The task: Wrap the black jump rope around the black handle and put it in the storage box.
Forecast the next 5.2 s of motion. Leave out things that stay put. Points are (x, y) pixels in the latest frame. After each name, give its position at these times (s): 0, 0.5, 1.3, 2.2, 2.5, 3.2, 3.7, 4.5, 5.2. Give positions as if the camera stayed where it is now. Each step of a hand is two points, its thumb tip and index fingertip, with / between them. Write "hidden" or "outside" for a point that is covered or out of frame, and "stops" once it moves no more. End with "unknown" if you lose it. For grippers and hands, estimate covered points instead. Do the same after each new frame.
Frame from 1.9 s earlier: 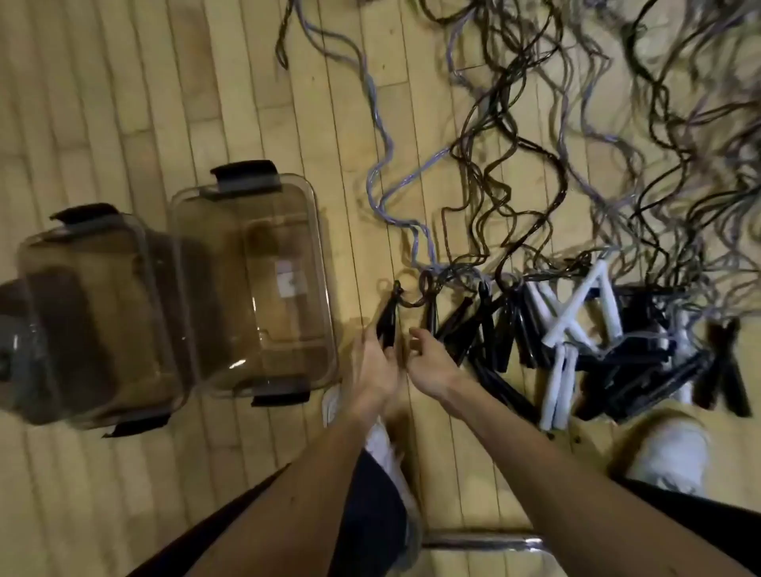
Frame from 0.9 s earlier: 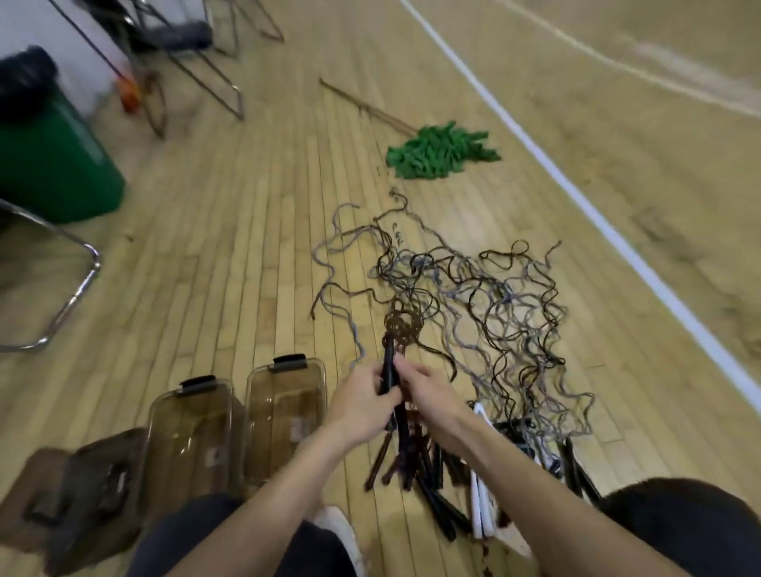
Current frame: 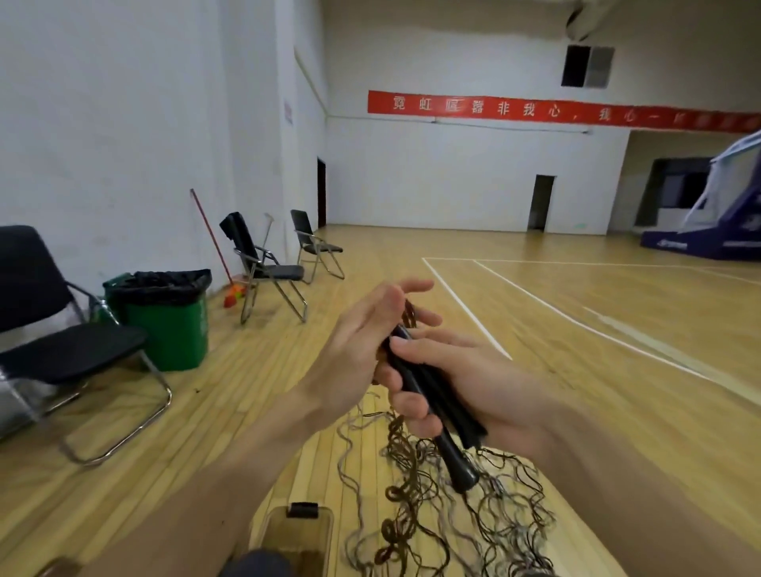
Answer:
black jump rope with black handles: (428, 390) (412, 505) outside (410, 501) (423, 510) outside outside (437, 453) (428, 498)
left hand: (395, 285)/(436, 283) (408, 362)/(394, 385) (304, 448)/(330, 488) (399, 531)/(398, 510) (407, 538)/(384, 523) (424, 532)/(405, 541) (426, 530)/(403, 548) (418, 487)/(434, 518) (423, 513)/(397, 499)
right hand: (381, 345)/(378, 350) (386, 456)/(354, 500) outside (402, 540)/(407, 558) (416, 539)/(435, 565) outside outside (444, 450)/(467, 512) (428, 483)/(474, 520)

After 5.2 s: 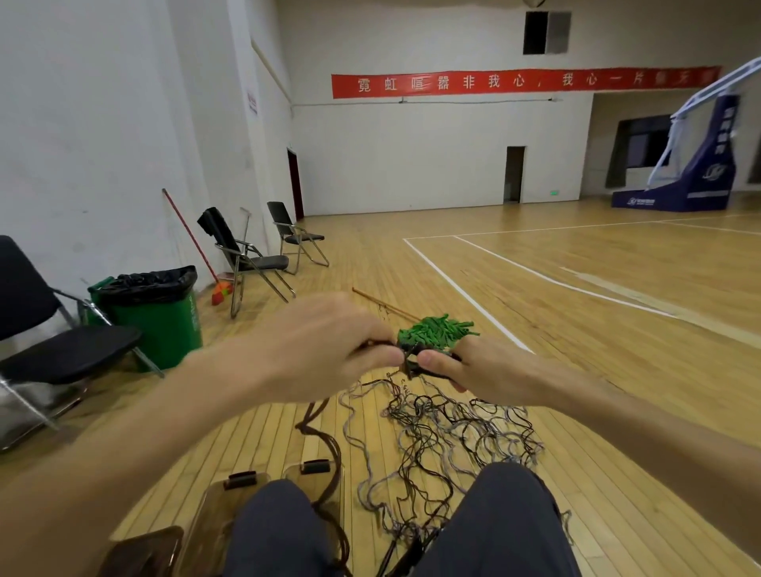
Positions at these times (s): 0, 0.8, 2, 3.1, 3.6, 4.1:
black jump rope with black handles: (414, 360) (379, 383) (415, 329) (385, 384) (372, 399) (368, 328)
left hand: (407, 350)/(389, 360) (397, 314)/(397, 342) (399, 357)/(391, 370) (404, 367)/(396, 366) (390, 352)/(379, 369) (391, 339)/(390, 353)
right hand: (414, 354)/(454, 386) (386, 378)/(422, 417) (402, 360)/(422, 368) (371, 416)/(404, 419) (364, 447)/(409, 432) (368, 378)/(385, 383)

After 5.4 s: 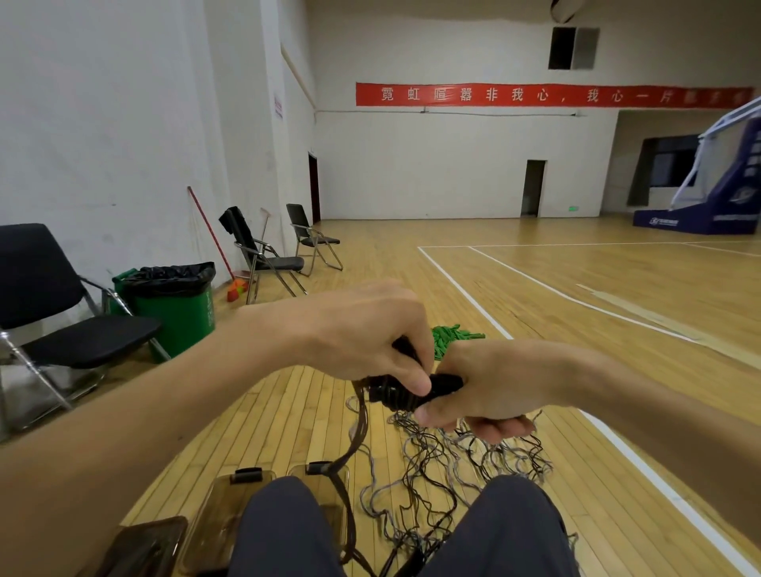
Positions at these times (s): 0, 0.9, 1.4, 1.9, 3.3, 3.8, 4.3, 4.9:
black jump rope with black handles: (404, 393) (387, 399) (374, 360) (402, 307) (400, 373) (392, 393) (385, 350) (423, 276)
left hand: (435, 382)/(426, 384) (418, 356)/(401, 385) unknown
right hand: (414, 413)/(452, 425) (404, 434)/(430, 438) (394, 394)/(410, 395) (421, 340)/(426, 348) (415, 394)/(444, 405) (408, 416)/(446, 424) (413, 372)/(430, 382) (443, 298)/(457, 320)

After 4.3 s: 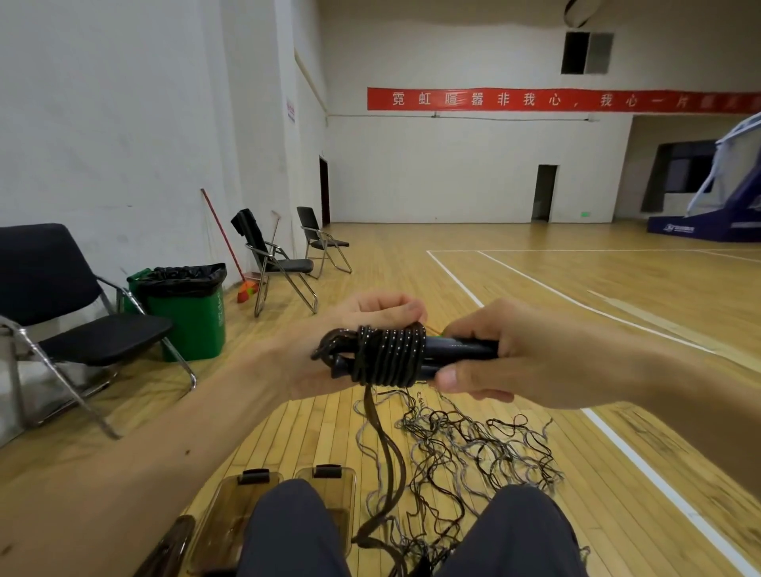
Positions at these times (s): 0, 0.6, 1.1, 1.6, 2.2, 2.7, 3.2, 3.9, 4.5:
black jump rope with black handles: (402, 356) (440, 282) (445, 300) (431, 378) (412, 420) (404, 370) (407, 336) (438, 331) (414, 427)
left hand: (425, 304)/(431, 328) (433, 322)/(453, 358) (446, 351)/(443, 396) (439, 357)/(419, 374) (437, 365)/(435, 386) unknown
right hand: (431, 379)/(447, 390) (460, 304)/(474, 326) (458, 318)/(473, 332) (442, 388)/(473, 404) (431, 437)/(489, 457) (423, 400)/(447, 419) (427, 368)/(445, 382) (451, 347)/(473, 367) (443, 443)/(484, 454)

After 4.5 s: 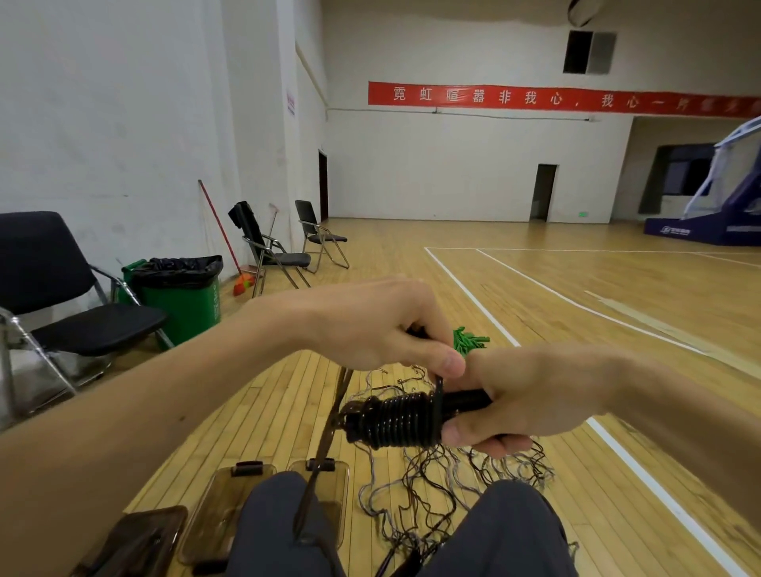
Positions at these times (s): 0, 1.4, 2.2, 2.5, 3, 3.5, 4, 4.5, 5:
black jump rope with black handles: (407, 420) (387, 341) (428, 344) (390, 391) (378, 383) (407, 309) (421, 311) (432, 355) (392, 398)
left hand: (466, 359)/(429, 375) (400, 342)/(417, 363) (439, 385)/(413, 396) (433, 381)/(419, 362) (436, 335)/(431, 342) (422, 347)/(430, 327) (431, 344)/(444, 356) (439, 378)/(419, 341) (438, 387)/(427, 364)
right hand: (435, 436)/(476, 447) (412, 372)/(424, 360) (427, 361)/(439, 361) (407, 417)/(413, 393) (405, 399)/(397, 391) (435, 319)/(432, 322) (428, 327)/(427, 312) (433, 306)/(449, 383) (396, 382)/(429, 416)

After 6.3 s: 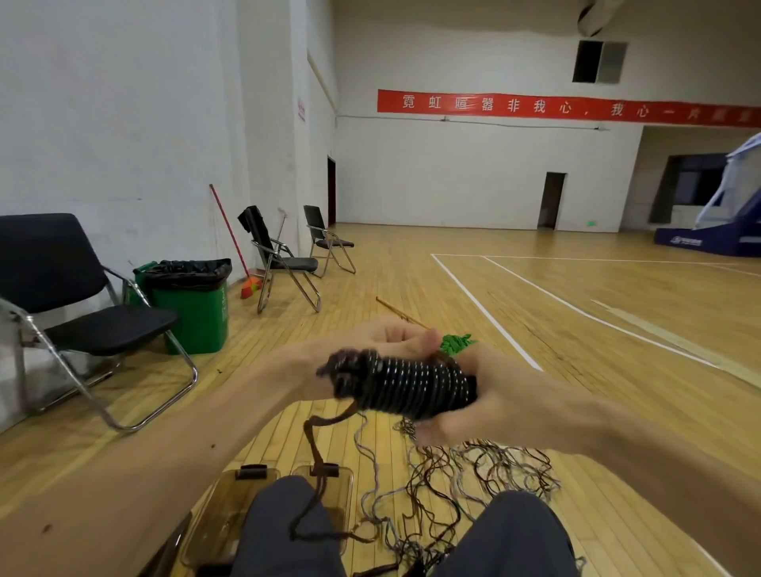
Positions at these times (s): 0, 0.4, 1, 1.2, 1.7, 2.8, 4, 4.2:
black jump rope with black handles: (404, 385) (456, 305) (447, 372) (405, 396) (399, 404) (410, 347) (417, 393) (392, 405)
left hand: (454, 352)/(448, 383) (433, 348)/(455, 336) (446, 365)/(435, 373) (458, 374)/(449, 375) (448, 386)/(424, 377) (433, 338)/(408, 377) (425, 396)/(409, 389) (434, 405)/(412, 388)
right hand: (415, 437)/(423, 422) (437, 344)/(444, 345) (428, 397)/(464, 410) (405, 429)/(436, 431) (398, 437)/(420, 434) (419, 372)/(411, 394) (401, 420)/(442, 424) (393, 426)/(433, 429)

